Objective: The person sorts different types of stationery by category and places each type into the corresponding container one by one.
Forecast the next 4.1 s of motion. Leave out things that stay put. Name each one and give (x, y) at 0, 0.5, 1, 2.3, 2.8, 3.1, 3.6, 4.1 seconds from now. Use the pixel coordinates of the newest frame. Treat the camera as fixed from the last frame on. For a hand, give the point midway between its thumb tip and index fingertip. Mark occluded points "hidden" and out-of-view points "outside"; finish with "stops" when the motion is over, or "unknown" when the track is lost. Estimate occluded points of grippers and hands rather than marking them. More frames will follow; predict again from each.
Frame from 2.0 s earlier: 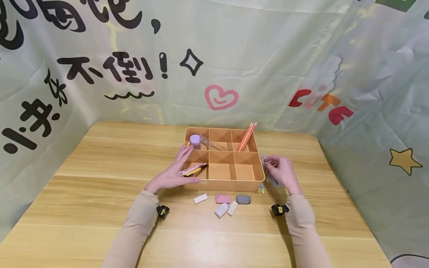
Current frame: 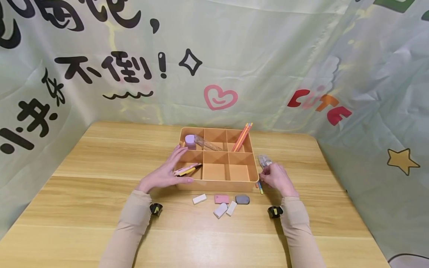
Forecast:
blue pencil: (259, 181) (259, 181) (259, 176) (266, 155) (268, 149) (270, 141) (271, 143) (271, 150)
right hand: (265, 178) (264, 179) (263, 180) (269, 164) (270, 158) (275, 153) (281, 150) (283, 149)

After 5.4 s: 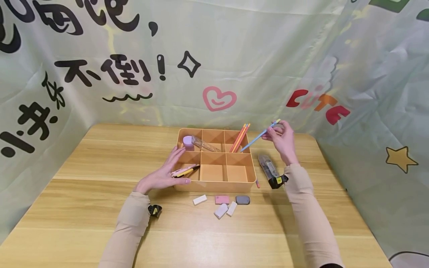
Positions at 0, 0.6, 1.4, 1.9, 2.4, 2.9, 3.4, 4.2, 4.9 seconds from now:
blue pencil: (260, 136) (252, 136) (247, 138) (243, 138) stops
purple pencil: (257, 182) (257, 182) (257, 182) (257, 182) (257, 182) hidden hidden (256, 178) (256, 163)
right hand: (273, 125) (261, 127) (254, 131) (254, 135) (264, 158) (262, 174) stops

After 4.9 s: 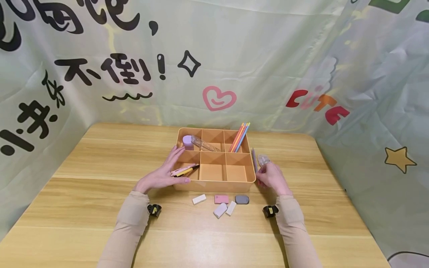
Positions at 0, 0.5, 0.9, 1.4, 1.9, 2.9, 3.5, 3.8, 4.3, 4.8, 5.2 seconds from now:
purple pencil: (255, 163) (260, 155) (266, 150) (269, 146) (272, 142) (269, 142) (270, 141) (270, 142) (266, 132) (250, 136) (245, 139)
right hand: (261, 177) (263, 169) (264, 164) (268, 159) (274, 151) (283, 147) (286, 147) (285, 146) (279, 127) (259, 125) (251, 133)

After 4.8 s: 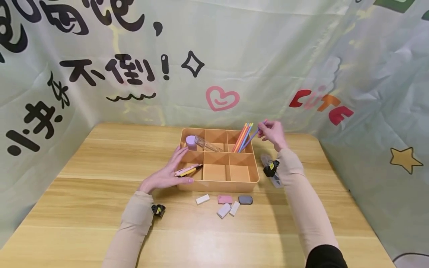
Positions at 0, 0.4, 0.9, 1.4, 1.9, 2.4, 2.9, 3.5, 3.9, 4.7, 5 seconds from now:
clear plastic compass case: (271, 170) (271, 170) (271, 170) (271, 170) (272, 168) (272, 168) (272, 168) (273, 168) (272, 167) (273, 148) (274, 145)
right hand: (262, 125) (254, 133) (260, 144) (278, 162) (276, 166) (274, 169) (275, 171) (277, 171) (277, 170) (279, 151) (279, 149)

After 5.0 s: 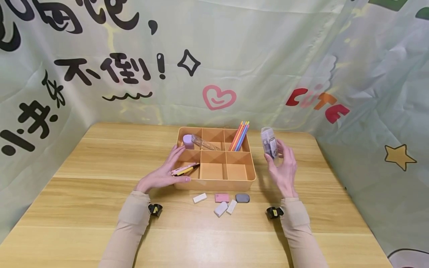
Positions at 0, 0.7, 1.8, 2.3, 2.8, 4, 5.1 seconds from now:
clear plastic compass case: (269, 144) (243, 141) (210, 157) (209, 160) (208, 163) stops
right hand: (276, 148) (247, 142) (215, 160) (213, 163) (213, 164) (236, 158) (262, 180)

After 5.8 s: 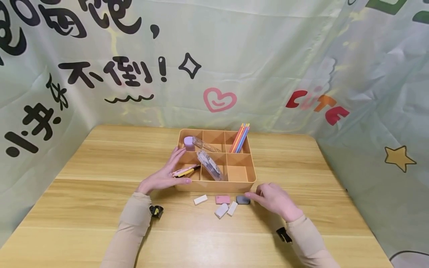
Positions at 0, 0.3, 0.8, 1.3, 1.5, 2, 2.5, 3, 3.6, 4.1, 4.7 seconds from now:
dark gray eraser: (243, 200) (243, 200) (243, 198) (242, 198) (242, 199) (242, 199) (243, 197) (246, 197) (252, 195) (258, 187) (257, 170)
right hand: (256, 200) (251, 203) (248, 205) (248, 204) (246, 204) (245, 204) (246, 203) (250, 203) (258, 201) (262, 191) (259, 175)

